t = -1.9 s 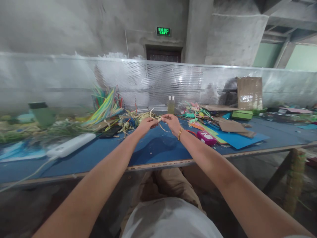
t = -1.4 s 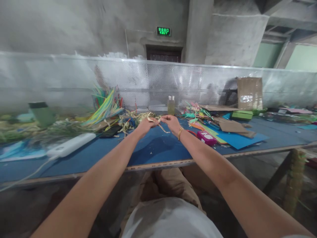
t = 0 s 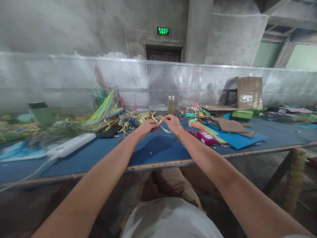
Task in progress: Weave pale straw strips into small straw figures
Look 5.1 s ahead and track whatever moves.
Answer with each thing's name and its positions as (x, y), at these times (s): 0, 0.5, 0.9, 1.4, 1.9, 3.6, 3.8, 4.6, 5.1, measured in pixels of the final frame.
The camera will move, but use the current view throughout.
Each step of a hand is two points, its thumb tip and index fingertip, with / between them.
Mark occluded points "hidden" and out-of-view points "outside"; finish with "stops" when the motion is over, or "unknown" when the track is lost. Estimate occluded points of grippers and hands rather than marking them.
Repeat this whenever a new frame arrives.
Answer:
small woven pale straw figure: (160, 123) (161, 123) (160, 123) (161, 124) (161, 124) (153, 121) (154, 122) (150, 120) (149, 122)
left hand: (161, 125)/(159, 128) (161, 125)/(160, 128) (162, 124)/(161, 126) (161, 124)/(162, 125) (162, 124)/(162, 125) (153, 119)/(151, 120) (154, 119)/(153, 120) (150, 118)/(149, 117) (149, 119)/(148, 118)
right hand: (161, 118)/(164, 122) (162, 117)/(164, 121) (162, 116)/(165, 120) (162, 116)/(164, 120) (162, 117)/(165, 121) (157, 127)/(158, 128) (155, 130)/(156, 131) (155, 134)/(157, 135) (160, 131)/(164, 133)

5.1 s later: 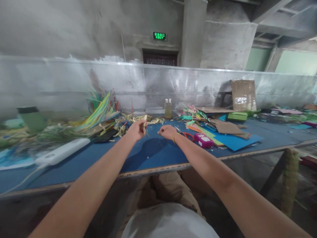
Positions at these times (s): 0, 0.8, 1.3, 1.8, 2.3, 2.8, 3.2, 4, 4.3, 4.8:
small woven pale straw figure: (145, 125) (153, 132) (157, 135) stops
left hand: (146, 122)/(144, 121) (156, 128)/(153, 132) (140, 124)/(139, 125) (122, 129)/(119, 129) (121, 127)/(113, 130) (118, 126)/(114, 127) (134, 122)/(132, 124) (146, 123)/(143, 129) unknown
right hand: (157, 134)/(161, 137) (163, 134)/(162, 135) (166, 127)/(165, 128) (164, 126)/(164, 128) (163, 127)/(163, 128) (162, 127)/(162, 129) (155, 127)/(156, 126) (170, 116)/(168, 118) (172, 115)/(171, 119) (164, 113)/(166, 120)

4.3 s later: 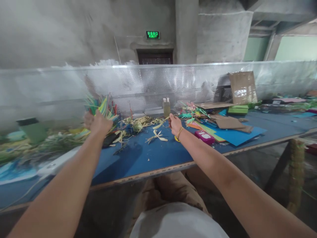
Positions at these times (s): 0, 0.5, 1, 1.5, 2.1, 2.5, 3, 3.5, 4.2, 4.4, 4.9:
pale yellow straw strip: (162, 122) (160, 121) (163, 121) (155, 122) (152, 124) (147, 123) (148, 121) (146, 122) (149, 123) (151, 122) (154, 123)
right hand: (171, 114)/(170, 118) (162, 113)/(165, 120) (168, 111)/(170, 118) (155, 122)/(159, 124) (156, 125)/(158, 126) (162, 120)/(163, 122) (155, 128)/(149, 125) (150, 131)/(150, 133) (153, 129)/(155, 130) (154, 128)/(157, 130) (155, 126)/(157, 127)

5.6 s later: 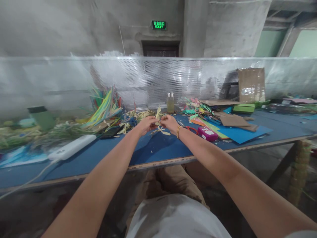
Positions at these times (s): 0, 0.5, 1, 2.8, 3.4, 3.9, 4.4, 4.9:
right hand: (159, 123)/(162, 120) (158, 124)/(156, 120) (155, 123)/(156, 124) (159, 125)/(160, 123) stops

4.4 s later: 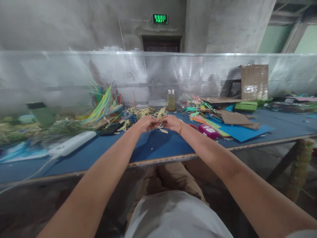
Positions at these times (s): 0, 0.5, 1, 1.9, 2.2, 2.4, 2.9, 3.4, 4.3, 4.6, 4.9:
left hand: (160, 121)/(158, 121) (159, 124)/(158, 122) (161, 122)/(159, 121) (157, 120)/(156, 118) (158, 115)/(156, 115) (161, 116)/(157, 112) (161, 117)/(159, 115) stops
right hand: (160, 121)/(161, 119) (159, 122)/(161, 119) (160, 121)/(162, 118) (158, 121)/(158, 116) (159, 118)/(159, 117) (160, 115)/(161, 114) stops

